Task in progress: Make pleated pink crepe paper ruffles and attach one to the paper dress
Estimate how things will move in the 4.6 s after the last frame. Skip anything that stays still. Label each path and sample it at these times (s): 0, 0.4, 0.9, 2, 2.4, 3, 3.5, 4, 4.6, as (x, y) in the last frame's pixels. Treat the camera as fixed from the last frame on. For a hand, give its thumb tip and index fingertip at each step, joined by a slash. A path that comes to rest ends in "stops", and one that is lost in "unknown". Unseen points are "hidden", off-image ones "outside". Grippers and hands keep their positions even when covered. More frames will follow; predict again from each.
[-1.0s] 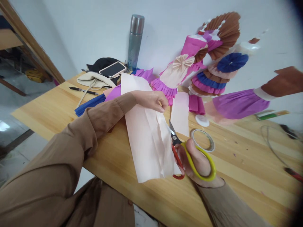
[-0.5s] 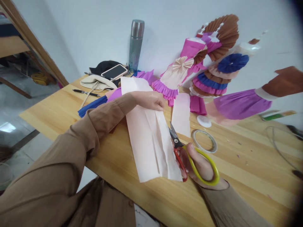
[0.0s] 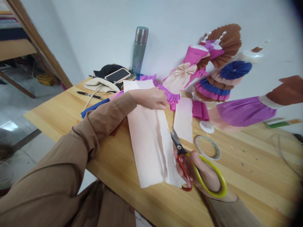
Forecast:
scissors with red and yellow handles: (187, 156) (186, 155) (185, 153) (186, 152) (185, 148) (186, 152) (185, 146) (186, 144) (184, 143)
right hand: (191, 149)/(175, 163) (192, 147)/(175, 160) (191, 146)/(172, 157) (197, 147)/(173, 156) (194, 142)/(173, 152) (192, 146)/(173, 153) (192, 142)/(171, 148) (189, 138)/(175, 147) (194, 140)/(171, 147)

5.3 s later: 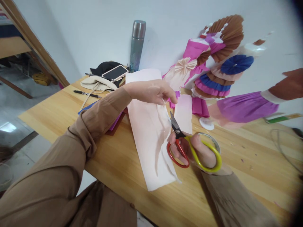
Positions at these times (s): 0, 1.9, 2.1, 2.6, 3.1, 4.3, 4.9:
left hand: (161, 103)/(176, 107) (164, 96)/(163, 101) (163, 98)/(155, 101) (159, 100)/(158, 102) (160, 100)/(159, 104) stops
right hand: (196, 135)/(173, 143) (196, 133)/(175, 142) (194, 134)/(173, 142) (192, 134)/(171, 140) (191, 130)/(170, 140) (198, 137)/(173, 142) (198, 131)/(172, 141)

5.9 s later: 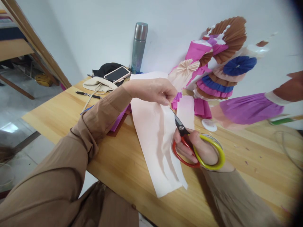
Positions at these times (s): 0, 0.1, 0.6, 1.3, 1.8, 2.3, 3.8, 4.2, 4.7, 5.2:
scissors with red and yellow handles: (187, 139) (186, 138) (185, 135) (184, 136) (183, 137) (180, 136) (183, 137) stops
left hand: (166, 103)/(163, 107) (165, 104)/(163, 107) (167, 106)/(176, 108) (160, 108)/(184, 106) (160, 108)/(188, 108) (161, 110)/(189, 108) (164, 112)/(198, 108) (165, 113)/(198, 109) (163, 114)/(197, 112) (158, 112)/(192, 111)
right hand: (193, 131)/(177, 143) (195, 132)/(176, 143) (197, 132)/(174, 140) (188, 133)/(172, 140) (187, 133)/(172, 140) (186, 132)/(170, 139) (187, 134)/(171, 141) (190, 135)/(173, 142) (183, 133)/(171, 142) (187, 134)/(175, 143)

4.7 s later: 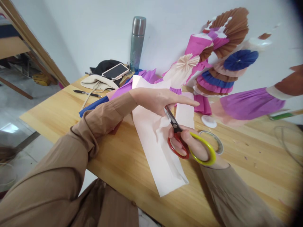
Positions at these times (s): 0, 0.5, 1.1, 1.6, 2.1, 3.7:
scissors with red and yellow handles: (182, 134) (183, 134) (190, 135) (200, 155) (207, 170) (175, 140)
large pale pink crepe paper sheet: (152, 134) (152, 133) (152, 133) (157, 135) (163, 137) (150, 120)
narrow pale pink crepe paper strip: hidden hidden (169, 145) (172, 145) (162, 129) (151, 104)
left hand: (163, 112)/(197, 108) (157, 110)/(191, 108) (155, 106)/(187, 96) (160, 105)/(174, 104) (139, 105)/(142, 104) (140, 104)/(140, 103)
right hand: (182, 130)/(171, 139) (186, 130)/(175, 140) (183, 133)/(183, 143) unknown

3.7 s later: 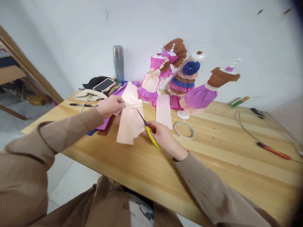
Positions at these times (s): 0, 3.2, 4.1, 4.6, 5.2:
scissors with red and yellow handles: (148, 128) (157, 137) stops
large pale pink crepe paper sheet: (129, 116) (113, 99) stops
narrow pale pink crepe paper strip: (133, 106) (190, 110) (179, 111) (181, 112) (177, 112)
left hand: (124, 108)/(124, 106) (181, 104)/(178, 104) (187, 82)/(175, 90) (179, 79)/(173, 85) (174, 74)/(167, 95)

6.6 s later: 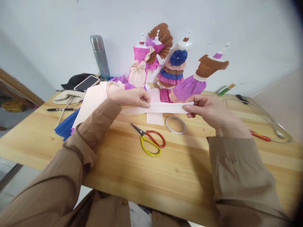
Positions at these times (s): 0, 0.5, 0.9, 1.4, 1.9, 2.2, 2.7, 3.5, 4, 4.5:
narrow pale pink crepe paper strip: (160, 108) (163, 107) (168, 104) (173, 101) (176, 102) (169, 109) (165, 112) (165, 113) (160, 113) (165, 111)
left hand: (149, 109)/(144, 109) (138, 108)/(136, 107) (136, 104)/(135, 102) (133, 100)/(133, 97) (137, 103)/(142, 98) (155, 117)/(160, 109) (152, 113)/(152, 112) (164, 99)/(161, 99) (169, 98)/(166, 102) (168, 110)/(164, 111)
right hand: (181, 105)/(187, 109) (189, 106)/(198, 109) (196, 105)/(201, 107) unknown

